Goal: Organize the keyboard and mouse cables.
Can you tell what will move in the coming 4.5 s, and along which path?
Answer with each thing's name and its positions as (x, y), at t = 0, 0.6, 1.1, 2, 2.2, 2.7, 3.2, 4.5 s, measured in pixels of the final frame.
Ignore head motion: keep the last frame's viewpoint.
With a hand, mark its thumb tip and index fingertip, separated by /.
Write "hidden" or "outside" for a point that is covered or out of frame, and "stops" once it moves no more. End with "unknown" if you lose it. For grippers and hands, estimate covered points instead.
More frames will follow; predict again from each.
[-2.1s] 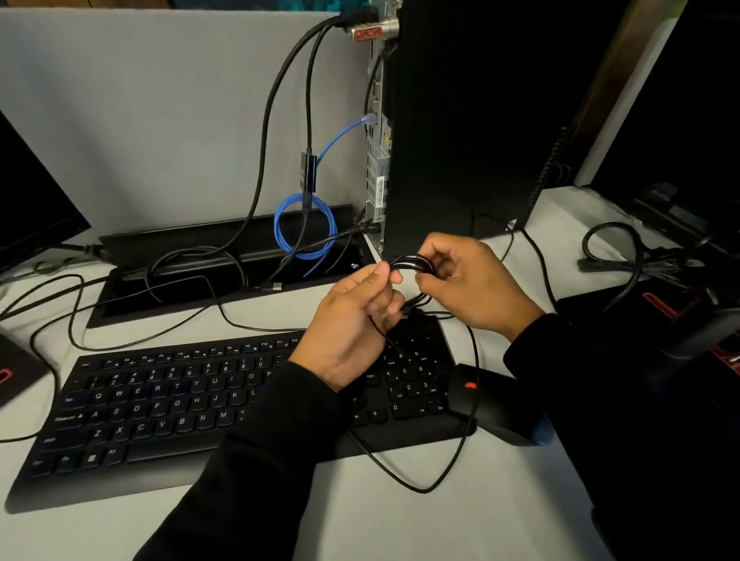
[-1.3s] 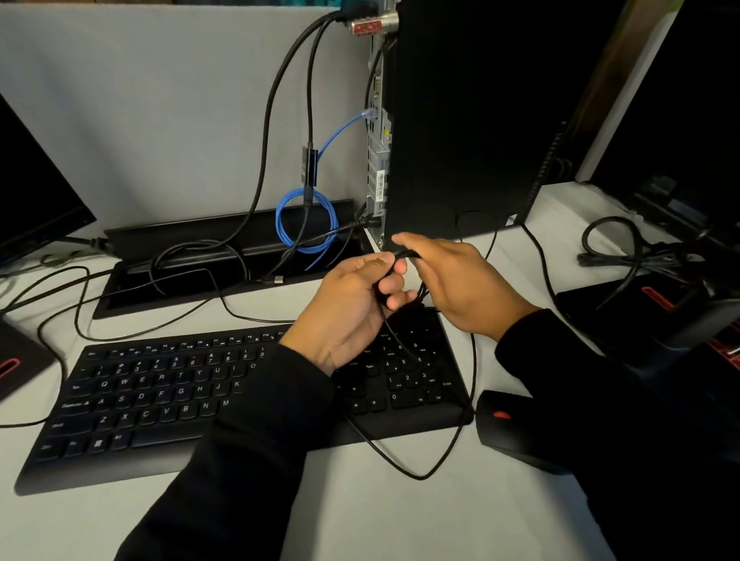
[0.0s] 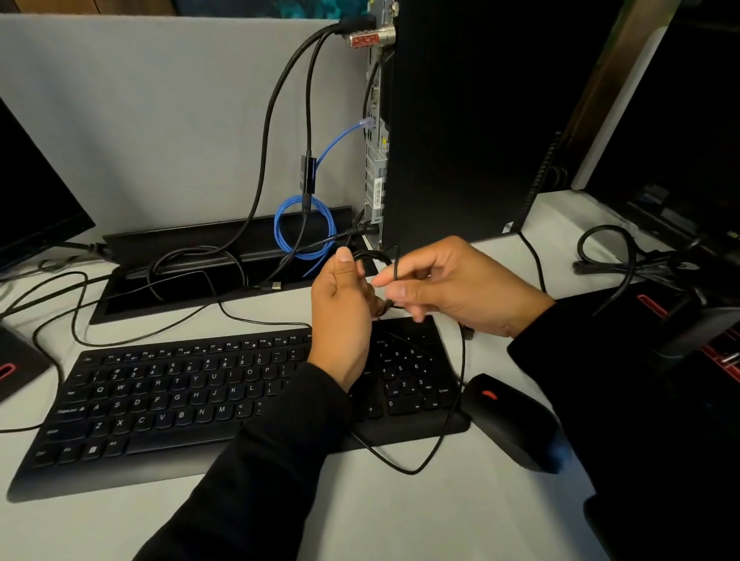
black mouse cable: (379, 272) (391, 273) (397, 271) (354, 273) (370, 275) (378, 279) (381, 272) (350, 254)
left hand: (342, 249)/(371, 275) (361, 251)/(379, 276) (362, 251)/(380, 271) (311, 233)/(318, 269) (323, 241)/(340, 273) (341, 230)/(351, 267) (339, 240)/(351, 270) (312, 245)/(331, 254)
right hand: (390, 292)/(375, 284) (400, 274)/(408, 248) (407, 266)/(391, 255) (447, 254)/(431, 245) (402, 283)/(378, 281) (431, 272)/(438, 279) (441, 242)/(441, 245) (403, 291)/(375, 262)

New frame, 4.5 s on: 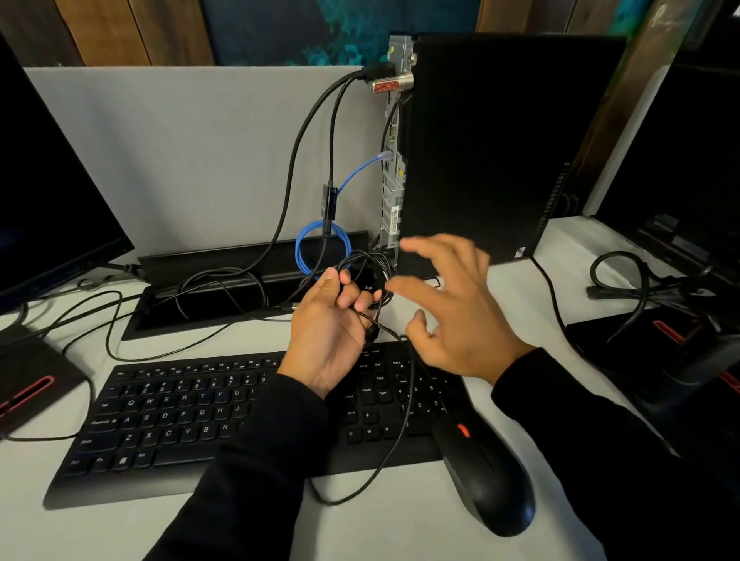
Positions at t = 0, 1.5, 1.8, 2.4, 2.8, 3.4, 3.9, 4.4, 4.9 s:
black mouse cable: (369, 278) (360, 273) (374, 278) (393, 290) (413, 304) (367, 304) (402, 314) (379, 317) (385, 322)
left hand: (333, 269)/(351, 277) (319, 266)/(343, 267) (333, 258)/(358, 263) (395, 278)/(420, 273) (403, 285)/(428, 295) (345, 281)/(359, 297) (382, 294)/(401, 309) (396, 308)/(375, 292) (395, 364)/(383, 335)
right hand: (419, 313)/(393, 285) (427, 299)/(405, 264) (406, 281)/(397, 291) (412, 313)/(405, 315) (436, 289)/(457, 274) (540, 220)/(533, 242) (471, 233)/(458, 254) (455, 229)/(430, 220) (452, 234)/(438, 222)

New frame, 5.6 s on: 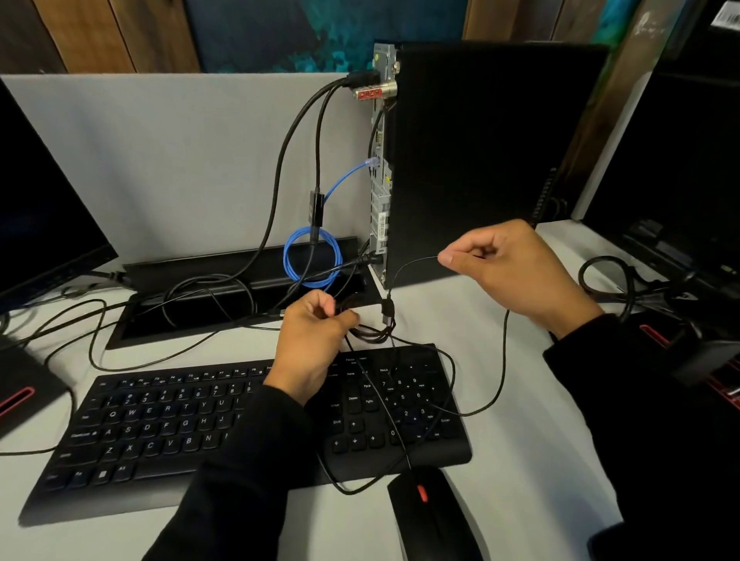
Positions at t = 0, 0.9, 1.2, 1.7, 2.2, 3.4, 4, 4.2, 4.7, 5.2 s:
black mouse cable: (369, 320) (375, 310) (374, 309) (396, 324) (382, 332) (410, 367) (396, 320) (397, 314) (398, 320) (395, 320)
left hand: (355, 317)/(334, 315) (358, 296)/(360, 282) (345, 304)/(344, 285) (371, 296)/(384, 284) (361, 308)/(378, 293) (398, 331)/(421, 334) (377, 308)/(384, 285) (376, 295)/(381, 287) (378, 294)/(398, 287) (363, 288)/(378, 290)
right hand: (441, 254)/(438, 259) (374, 317)/(370, 321) (396, 275)/(394, 274) (440, 266)/(437, 273) (514, 275)/(506, 276) (431, 266)/(432, 274) (412, 279)/(410, 314) (397, 287)/(417, 317) (407, 291)/(390, 295) (420, 300)/(415, 300)

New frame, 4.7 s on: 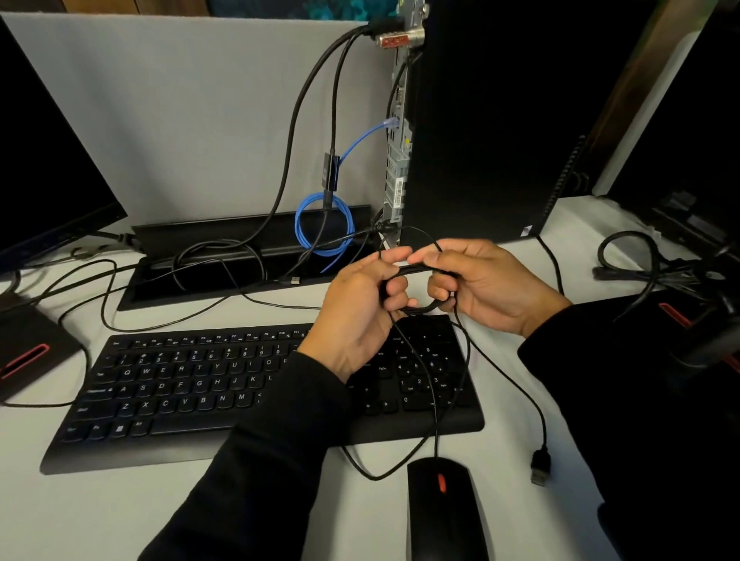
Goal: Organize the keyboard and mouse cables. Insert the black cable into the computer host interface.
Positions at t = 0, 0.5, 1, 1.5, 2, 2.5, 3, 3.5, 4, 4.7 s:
black mouse cable: (414, 288) (411, 289) (377, 285) (345, 289) (325, 292) stops
left hand: (395, 261)/(414, 255) (379, 255)/(394, 257) (349, 265)/(366, 259) (329, 268)/(317, 217) (383, 151)/(395, 199) (358, 132)/(379, 136) (355, 109)/(363, 106) (361, 118)/(374, 117) (370, 119)/(380, 119) (370, 121)/(383, 120)
right hand: (424, 259)/(407, 262) (437, 269)/(431, 268) (494, 231)/(501, 258) (461, 216)/(444, 192) (382, 222)/(366, 216) (418, 111)/(414, 78) outside (439, 1)/outside (424, 0)/outside (419, 10)/outside

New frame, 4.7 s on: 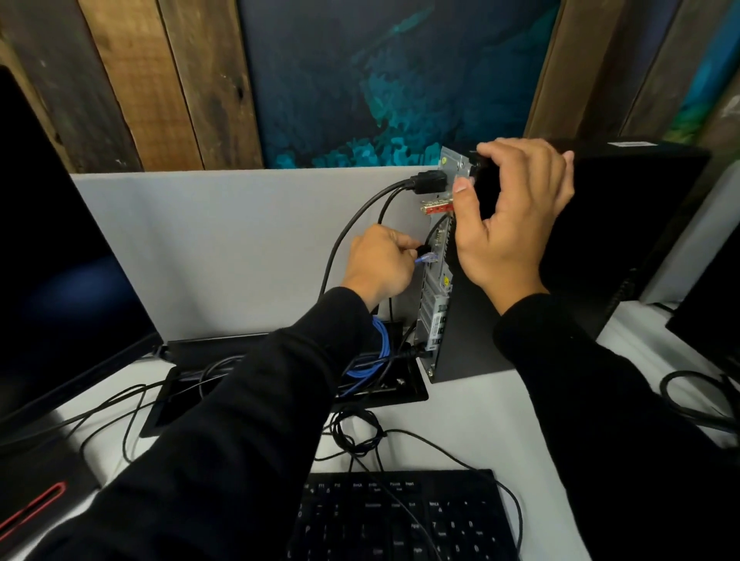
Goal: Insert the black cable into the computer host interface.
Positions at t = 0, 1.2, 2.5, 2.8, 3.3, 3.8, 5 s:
black wired mouse with red wheel: hidden outside (594, 540) (569, 504) stops
black mouse cable: (356, 430) hidden (502, 539) (471, 554) outside (368, 487) (344, 491)
left hand: (408, 252)/(421, 249) (309, 424)/(329, 422) (422, 428)/(422, 426) (366, 409)/(372, 417) (376, 405)/(380, 412) (347, 389)/(351, 387) (341, 407)/(355, 393)
right hand: (465, 179)/(483, 151) (438, 533)/(443, 553) (524, 417)/(520, 425) (575, 434)/(568, 432) (471, 446)/(464, 401) (409, 391)/(394, 386) (371, 408)/(371, 390)

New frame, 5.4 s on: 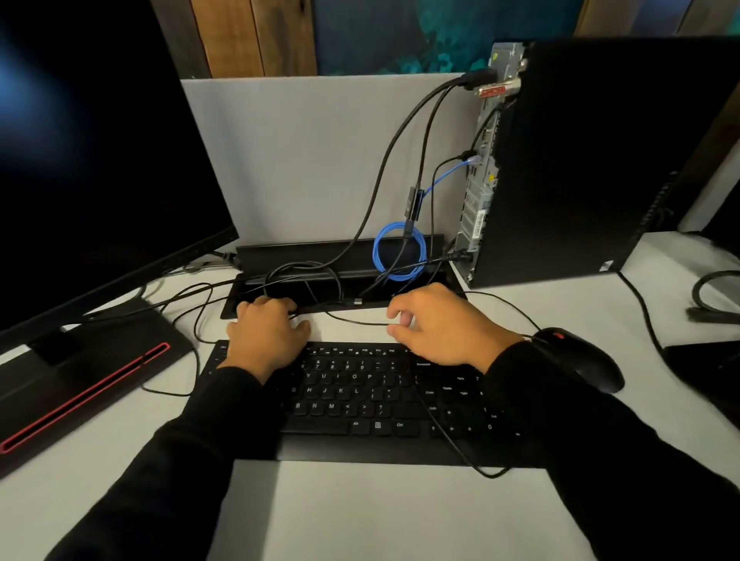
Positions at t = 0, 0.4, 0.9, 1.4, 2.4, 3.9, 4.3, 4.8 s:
black keyboard cable: (353, 322) (310, 322) (355, 325) (382, 331) (414, 309) (393, 274) (339, 332) (397, 278)
left hand: (304, 324)/(295, 311) (333, 306)/(343, 295) (363, 312)/(367, 312) (337, 299)/(337, 302) (325, 283)/(324, 291) (353, 280)/(346, 303) (307, 254)/(309, 275) (377, 274)/(372, 302)
right hand: (387, 327)/(387, 317) (343, 319)/(334, 286) (390, 330)/(391, 278) (523, 261)/(537, 284) (505, 269)/(518, 257) (442, 266)/(452, 293) (506, 269)/(513, 259) (420, 264)/(416, 278)

